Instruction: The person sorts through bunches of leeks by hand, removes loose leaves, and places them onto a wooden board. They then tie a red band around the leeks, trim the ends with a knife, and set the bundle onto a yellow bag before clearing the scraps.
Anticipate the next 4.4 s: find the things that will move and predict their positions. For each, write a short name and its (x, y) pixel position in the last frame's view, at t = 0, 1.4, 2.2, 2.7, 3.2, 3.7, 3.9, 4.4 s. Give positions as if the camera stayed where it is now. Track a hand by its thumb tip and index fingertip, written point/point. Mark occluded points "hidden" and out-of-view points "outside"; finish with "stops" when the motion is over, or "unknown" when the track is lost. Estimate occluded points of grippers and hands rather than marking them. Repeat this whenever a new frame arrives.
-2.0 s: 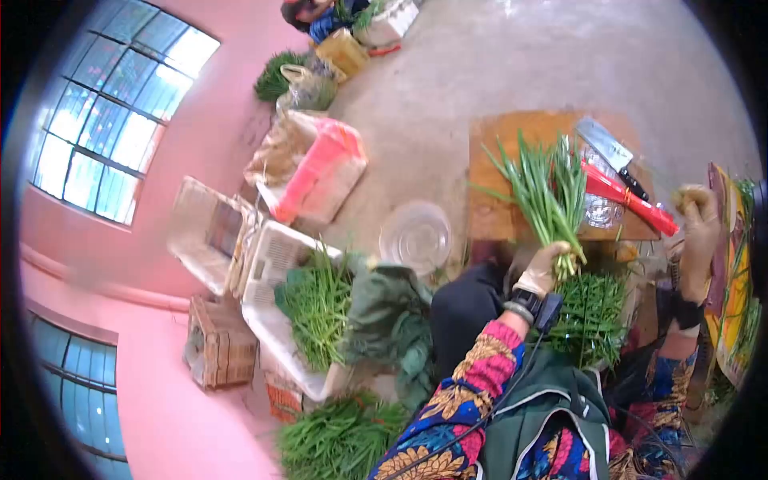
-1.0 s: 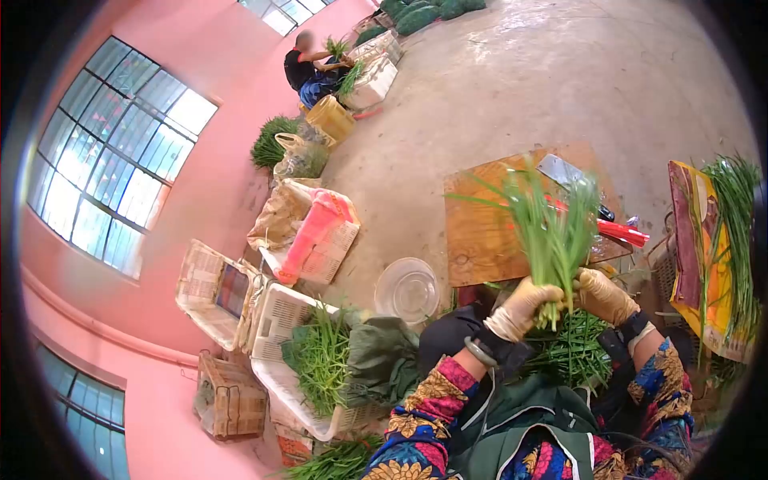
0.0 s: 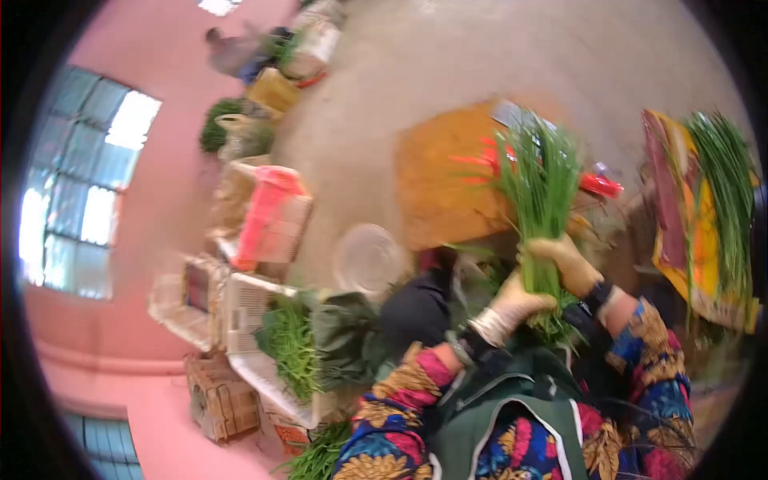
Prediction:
bunch of trimmed green leeks: (540, 210) (387, 181) (396, 191) (403, 188) (410, 184) (415, 186) (415, 184) (407, 190)
left hand: (554, 299)/(551, 270) (381, 182)/(394, 171) (385, 194)/(406, 179) (401, 193)/(411, 181) (405, 194)/(415, 182) (414, 192)/(423, 179) (412, 192)/(424, 180) (398, 193)/(416, 181)
right hand: (533, 244)/(526, 240) (512, 213)/(513, 208) (511, 318)/(513, 317) (516, 256)/(520, 247) (554, 237)/(556, 239) (542, 283)/(542, 283) (545, 262)/(546, 261) (572, 265)/(580, 266)

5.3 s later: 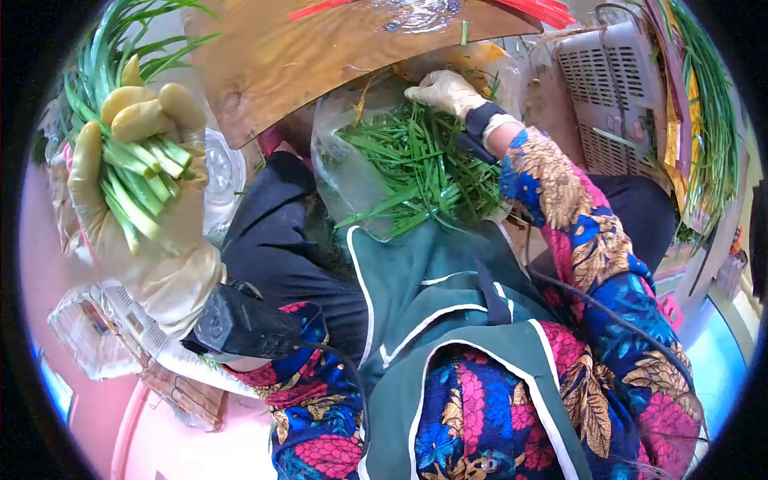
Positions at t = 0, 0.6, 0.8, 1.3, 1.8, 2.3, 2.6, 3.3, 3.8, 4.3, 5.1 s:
bunch of trimmed green leeks: (122, 114) (152, 163) (157, 189) (104, 186) (80, 246) (69, 170) (77, 140) (64, 176) (138, 39) (275, 9) (277, 25)
single red tie band: hidden hidden hidden hidden hidden outside (360, 2) outside (342, 28) (321, 36) (325, 34)
left hand: (94, 139)/(150, 69) (101, 153)/(138, 103) (92, 163)/(119, 125) (148, 133)/(157, 132) (92, 220)/(98, 166) (77, 183)/(114, 112) (88, 165)/(132, 94) (62, 200)/(99, 116) (194, 40)/(200, 23) (323, 47)/(321, 53) (290, 39)/(247, 54)
right hand: (410, 95)/(422, 94) (387, 122)/(399, 120) (380, 114)/(381, 110) (110, 271)/(119, 242) unknown

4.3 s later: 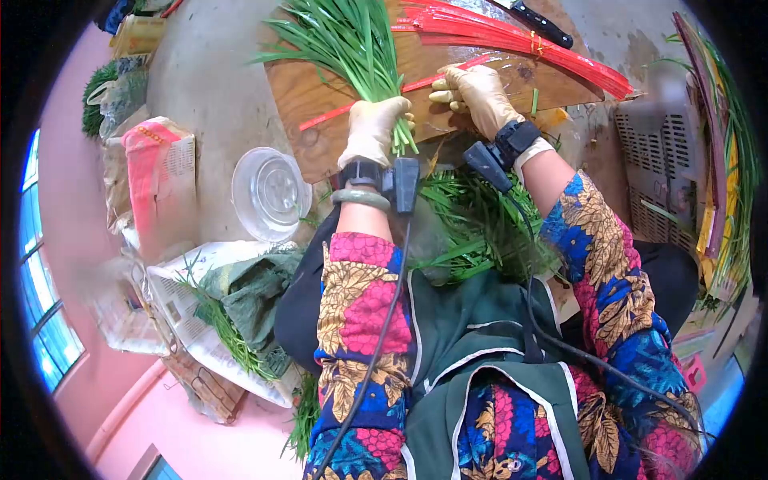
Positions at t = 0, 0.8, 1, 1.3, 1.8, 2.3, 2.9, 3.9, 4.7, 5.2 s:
bunch of trimmed green leeks: (362, 58) (365, 74) (364, 72) (362, 71) (353, 69) (363, 57) (348, 88) stops
single red tie band: (403, 89) (407, 86) (407, 86) (407, 86) (407, 86) (407, 86) (407, 86) (388, 98) (362, 107) (357, 106)
left hand: (406, 103)/(403, 107) (377, 92)/(331, 95) (374, 89)/(348, 89) (360, 92)/(333, 98) (385, 100)/(337, 86) (379, 90)/(351, 85) (377, 172)/(373, 155) (327, 122)/(309, 116) (288, 145)/(285, 142) (280, 147)/(274, 153)
right hand: (445, 68)/(440, 72) (431, 178)/(433, 185) (417, 182)/(421, 188) (439, 125)/(450, 137) (396, 108)/(404, 120) (464, 157)/(469, 150) outside (472, 83)/(470, 75) (445, 74)/(443, 69) (416, 80)/(426, 76)

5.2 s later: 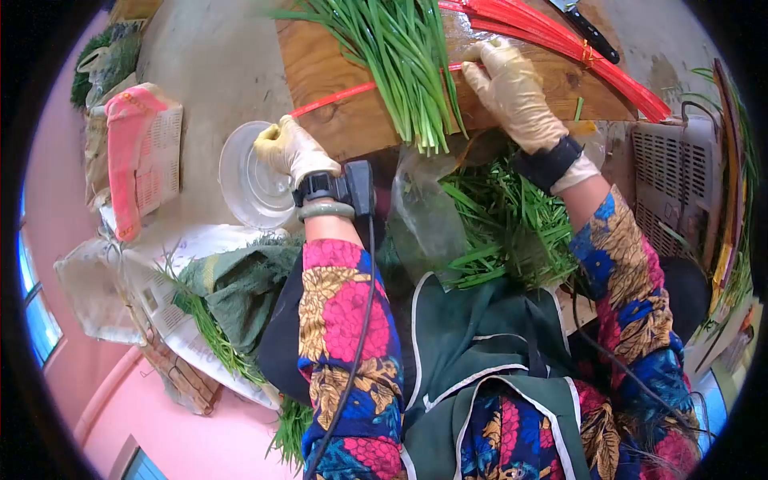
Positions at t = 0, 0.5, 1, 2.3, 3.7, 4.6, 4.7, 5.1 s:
bunch of trimmed green leeks: (402, 60) (403, 60) (398, 79) (397, 76) (372, 20) stops
single red tie band: (378, 84) (400, 72) stops
left hand: (285, 120)/(277, 127) (397, 100)/(391, 91) (388, 109)/(385, 104) (397, 111)/(389, 113) (562, 200)/(553, 171) (617, 335)/(621, 303) (618, 340)/(622, 309) (603, 339)/(606, 312)
right hand: (465, 64)/(474, 61) (416, 106)/(438, 88) (413, 102)/(430, 92) (422, 135)/(425, 137) (622, 348)/(616, 329) (714, 251)/(711, 255) (705, 241)/(707, 240) (734, 245)/(729, 251)

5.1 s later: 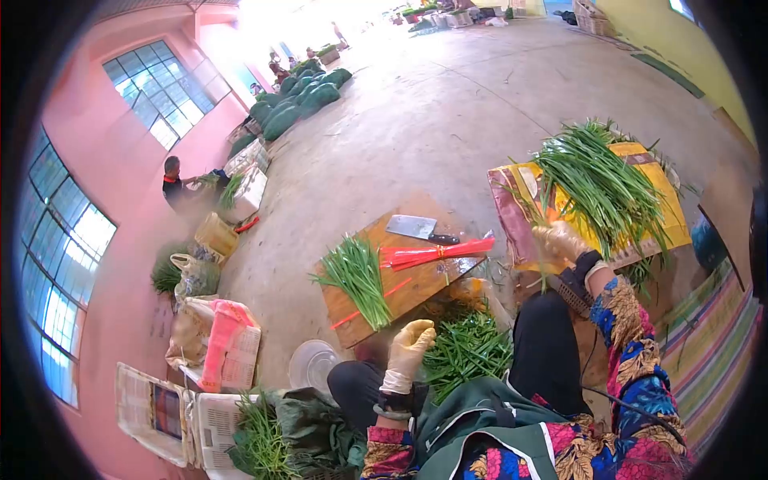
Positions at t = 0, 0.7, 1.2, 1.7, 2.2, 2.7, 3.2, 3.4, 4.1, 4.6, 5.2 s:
single leek stalk with wilted leaves: (540, 228) (537, 221) (547, 212) (467, 206) (410, 312) (436, 315) (442, 290) (450, 284) (418, 310) (388, 318) (392, 331)
left hand: (432, 332)/(431, 325) (435, 332)/(433, 324) (435, 333)/(436, 326) (431, 320)/(423, 303) (421, 329)/(416, 317) (426, 329)/(427, 323) (423, 333)/(420, 326) (424, 326)/(430, 327) (425, 318)/(423, 302) (407, 324)/(398, 309) (421, 334)/(416, 324)
right hand: (538, 233)/(544, 239) (542, 243)/(545, 242) (550, 226)/(553, 231) (480, 224)/(481, 226) (430, 342)/(427, 339) (441, 334)/(443, 337) (450, 308)/(451, 313) (453, 301)/(454, 306) (441, 319)/(437, 329) (435, 338)/(435, 350) (441, 330)/(438, 341)

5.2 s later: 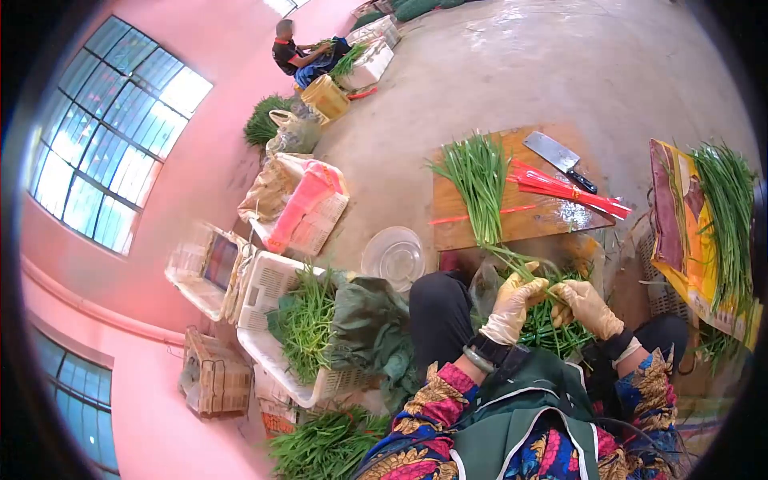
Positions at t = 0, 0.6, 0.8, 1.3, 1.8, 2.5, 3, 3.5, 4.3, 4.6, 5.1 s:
single leek stalk with wilted leaves: (518, 266) (433, 255) (338, 285) hidden hidden hidden hidden hidden hidden hidden hidden
handful of untrimmed green leeks: hidden hidden hidden hidden (735, 236) (725, 221) (718, 249) (717, 245) (718, 248) (719, 244) (710, 235)
left hand: (537, 280)/(535, 265) (457, 259)/(441, 237) (330, 280)/(320, 263) (311, 310)/(312, 306) (506, 210)/(507, 198) (722, 262)/(719, 271) (705, 249)/(706, 249) (708, 247)/(709, 251) (697, 255)/(697, 252) (692, 233)/(694, 235) (696, 241)/(694, 241)
right hand: (561, 287)/(551, 297) (566, 284)/(565, 294) (565, 320)/(565, 324) (546, 341)/(555, 334) (724, 250)/(741, 248) (724, 268)/(727, 267) (731, 284)/(732, 283) (724, 278)/(723, 288) (732, 280)/(726, 287) (730, 282)/(737, 287) (717, 252)/(716, 260)

